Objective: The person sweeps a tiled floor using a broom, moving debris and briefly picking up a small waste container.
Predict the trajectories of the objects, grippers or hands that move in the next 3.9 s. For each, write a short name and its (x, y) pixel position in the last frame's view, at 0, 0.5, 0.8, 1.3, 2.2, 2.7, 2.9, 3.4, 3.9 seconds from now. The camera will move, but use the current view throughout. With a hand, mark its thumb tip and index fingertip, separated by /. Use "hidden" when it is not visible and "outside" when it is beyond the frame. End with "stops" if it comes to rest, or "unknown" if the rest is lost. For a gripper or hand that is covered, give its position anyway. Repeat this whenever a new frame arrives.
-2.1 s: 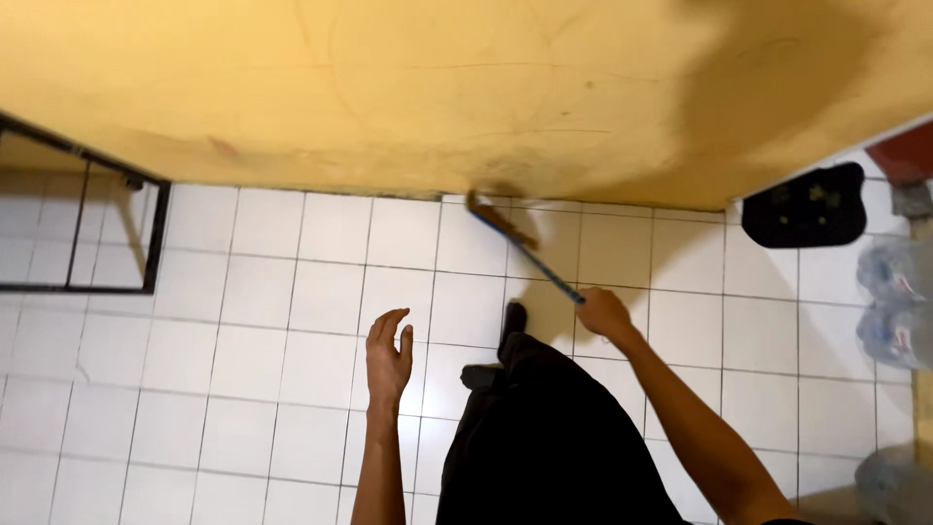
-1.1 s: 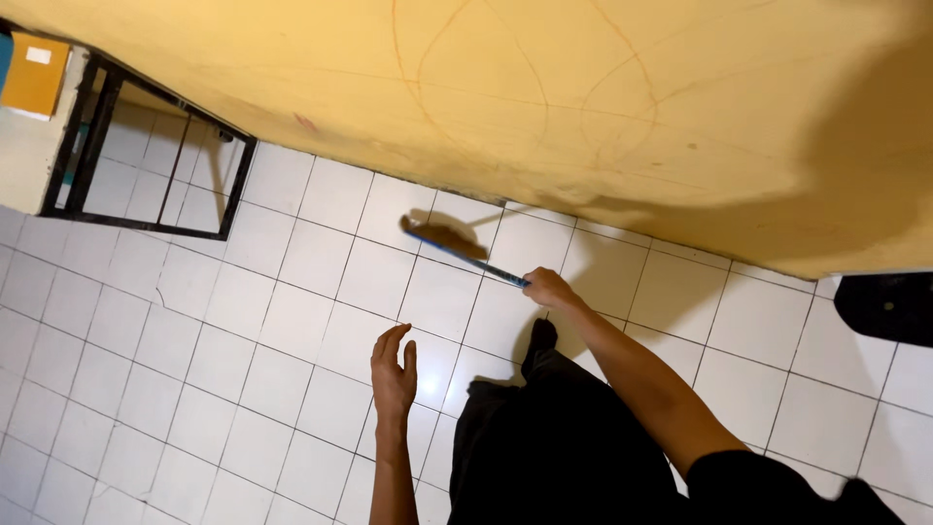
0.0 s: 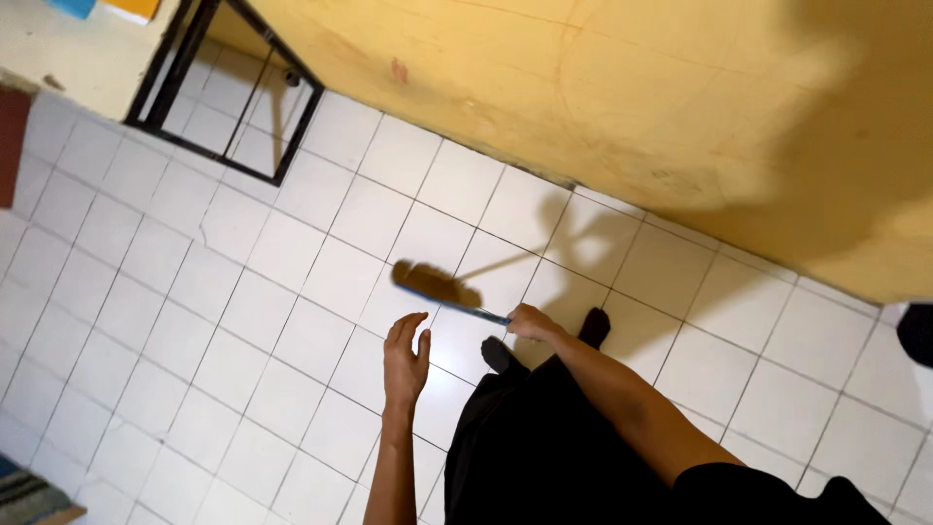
broom with blue handle and straw bristles: (445, 295) (552, 266) (734, 319) (781, 286) (489, 191) (456, 196) (404, 232) (380, 163) (402, 129)
left hand: (426, 330)/(425, 315) (507, 293)/(513, 279) (574, 297)/(583, 285) (587, 286)/(589, 272) (456, 300)/(450, 287) (387, 329)/(379, 316) (363, 339)/(356, 328) (339, 260)/(332, 251) (341, 185)/(333, 176)
right hand: (510, 329)/(511, 331) (637, 376)/(636, 372) (754, 440)/(759, 442) (782, 339)/(785, 347) (579, 223)/(581, 228) (509, 229)/(514, 230) (464, 252)/(471, 251) (470, 176)/(474, 181) (478, 133)/(485, 140)

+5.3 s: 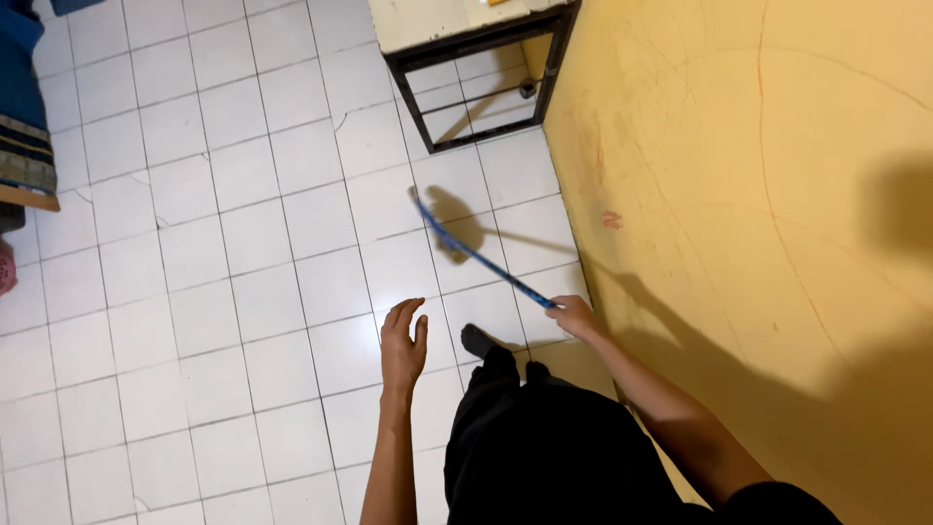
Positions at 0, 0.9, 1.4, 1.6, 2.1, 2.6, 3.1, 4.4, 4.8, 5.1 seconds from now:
broom with blue handle and straw bristles: (466, 249) (435, 212) (550, 154) (526, 137) (418, 141) (455, 135) (456, 92) (453, 366) (370, 277) (319, 221)
left hand: (423, 316)/(422, 301) (359, 291)/(358, 277) (381, 226)/(381, 212) (382, 204)/(380, 191) (370, 189)/(366, 178) (372, 214)/(363, 205) (379, 212)/(371, 202) (454, 456)/(438, 459) (395, 404)/(380, 406) (380, 383)/(365, 386)
right hand: (548, 313)/(548, 308) (500, 253)/(501, 256) (578, 215)/(580, 224) (556, 189)/(562, 191) (497, 166)/(500, 174) (496, 146)/(502, 153) (501, 152)/(507, 157) (474, 290)/(475, 288) (415, 222)/(409, 222) (383, 190)/(380, 193)

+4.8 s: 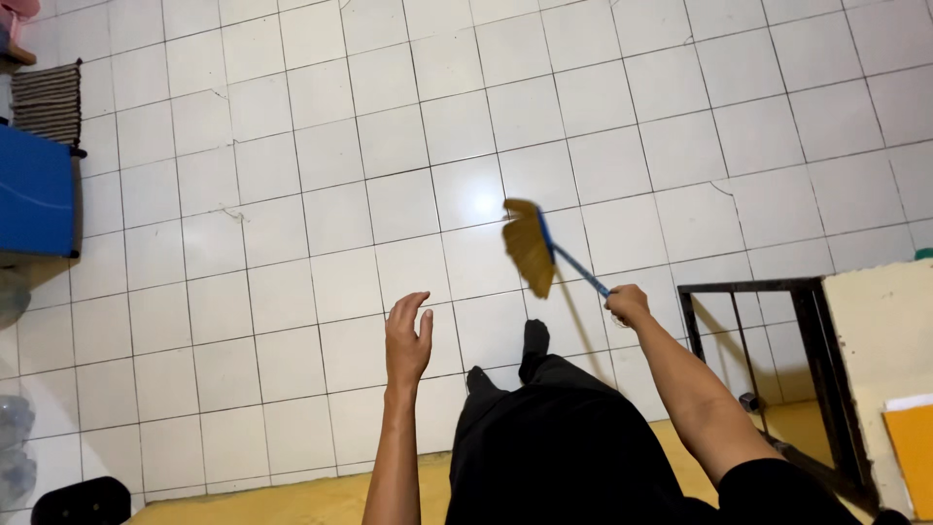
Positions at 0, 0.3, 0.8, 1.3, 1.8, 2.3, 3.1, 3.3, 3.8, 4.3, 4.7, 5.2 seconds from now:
broom with blue handle and straw bristles: (547, 251) (610, 200) (494, 197) (364, 254) (486, 161) (442, 144) (491, 111) (531, 86) (570, 45) (375, 90) (332, 120) (436, 27)
left hand: (427, 311)/(426, 295) (447, 296)/(445, 280) (432, 278)/(430, 262) (335, 271)/(331, 257) (303, 245)/(302, 230) (324, 205)/(327, 190) (378, 115)/(381, 101) (398, 92)/(400, 79) (413, 69)/(416, 56) (365, 68)/(365, 55) (293, 87)/(292, 76) (270, 62)/(270, 52)
right hand: (603, 303)/(603, 294) (640, 270)/(637, 265) (558, 272)/(557, 253) (441, 277)/(438, 271) (506, 216)/(508, 215) (482, 228)/(490, 218) (529, 160)/(528, 162) (563, 136)/(563, 141) (561, 133)/(565, 134) (447, 148)/(448, 148) (400, 140)/(401, 143) (465, 82)/(468, 89)

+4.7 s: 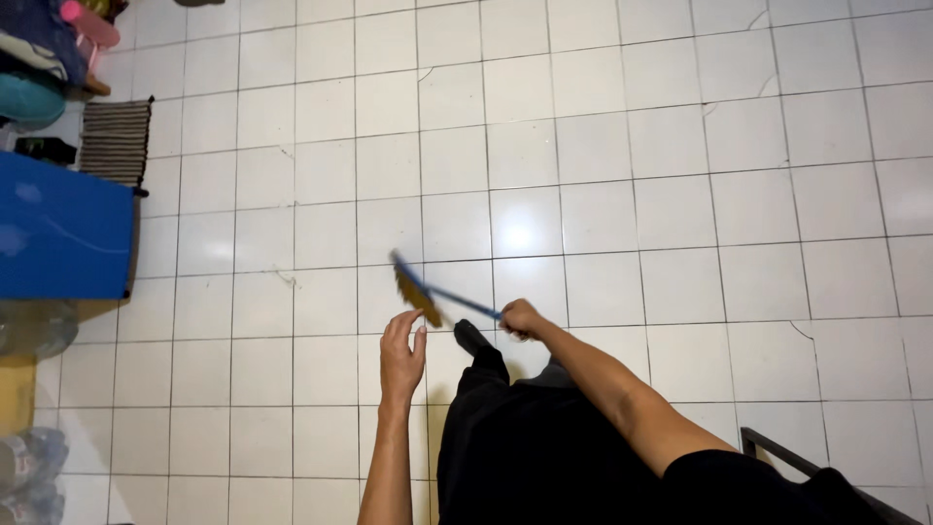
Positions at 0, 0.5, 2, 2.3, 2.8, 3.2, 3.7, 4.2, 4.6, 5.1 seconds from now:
broom with blue handle and straw bristles: (432, 292) (554, 208) (425, 200) (529, 184) (556, 144) (382, 128) (328, 139) (420, 58) (506, 61) (448, 33)
left hand: (421, 327)/(420, 311) (395, 282)/(395, 269) (290, 293)/(293, 281) (325, 250)/(328, 238) (351, 172)/(356, 162) (327, 146)/(330, 137) (281, 153)/(285, 147) (256, 86)/(260, 79) (278, 56)/(284, 48) (273, 42)/(282, 40)
right hand: (501, 325)/(500, 324) (579, 275)/(581, 281) (471, 263)/(477, 257) (542, 252)/(548, 247) (531, 240)/(536, 242) (443, 201)/(448, 194) (388, 174)/(388, 176) (454, 121)/(458, 120) (499, 128)/(499, 131) (427, 140)/(436, 139)

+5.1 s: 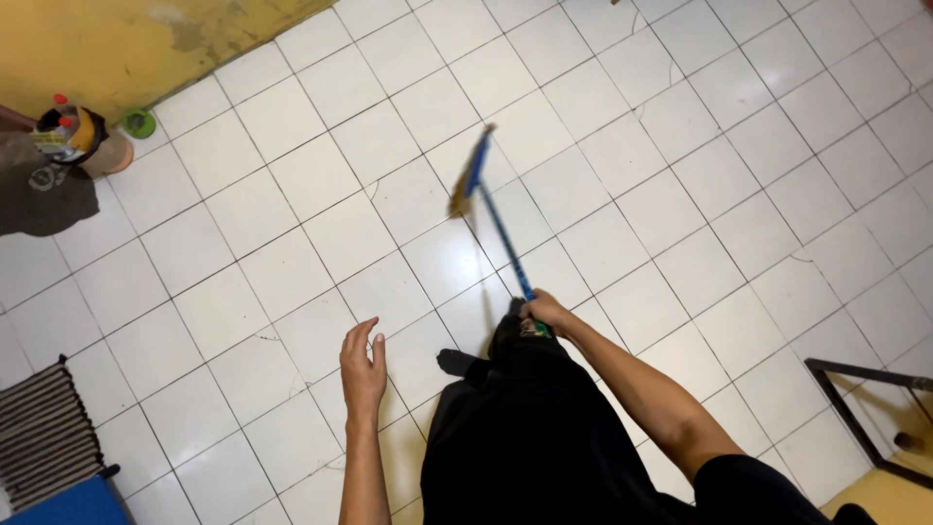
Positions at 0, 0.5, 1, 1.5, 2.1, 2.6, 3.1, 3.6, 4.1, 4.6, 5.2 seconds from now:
broom with blue handle and straw bristles: (484, 198) (316, 325) (360, 193) (485, 105) (395, 142) (517, 103) (539, 60) (340, 92) (244, 162) (344, 72) (454, 14)
left hand: (378, 333)/(377, 320) (325, 371)/(320, 358) (309, 337)/(304, 326) (335, 247)/(330, 236) (375, 168)/(371, 157) (399, 153)/(396, 145) (382, 135)/(379, 126) (300, 149)/(295, 142) (225, 168)/(221, 162) (216, 138)/(215, 131) (227, 93)/(227, 86)
right hand: (523, 312)/(522, 303) (421, 344)/(423, 343) (425, 233)/(425, 224) (498, 183)/(504, 174) (474, 193)/(473, 187) (560, 164)/(563, 160) (547, 152)/(547, 161) (426, 146)/(426, 148) (329, 166)/(328, 166) (401, 106)/(404, 109) (449, 94)/(451, 101)

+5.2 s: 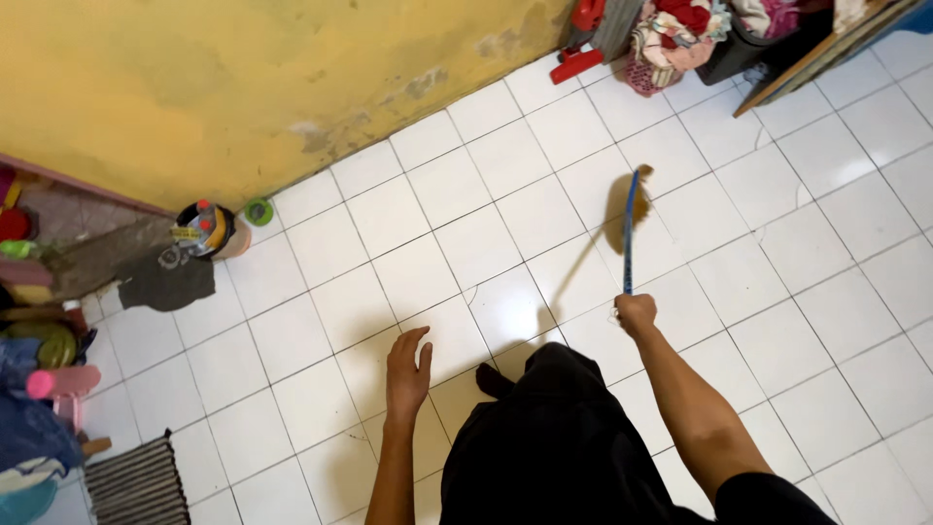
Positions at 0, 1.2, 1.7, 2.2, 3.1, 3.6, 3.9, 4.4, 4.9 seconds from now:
broom with blue handle and straw bristles: (631, 222) (564, 178) (686, 174) (722, 147) (350, 263) (399, 177) (402, 139) (273, 250) (241, 180)
left hand: (428, 343)/(426, 329) (490, 238)/(488, 225) (541, 198)/(540, 187) (545, 188)/(545, 175) (343, 236)/(339, 229) (296, 218)/(294, 209) (275, 216)/(273, 206) (247, 234)/(244, 227) (202, 217)/(202, 217)
right hand: (617, 300)/(619, 308) (608, 238)/(607, 244) (704, 240)/(702, 247) (668, 236)/(666, 245) (438, 255)/(436, 255) (459, 192)/(463, 192) (450, 197)/(456, 184) (361, 236)/(355, 232) (307, 174)/(308, 175)

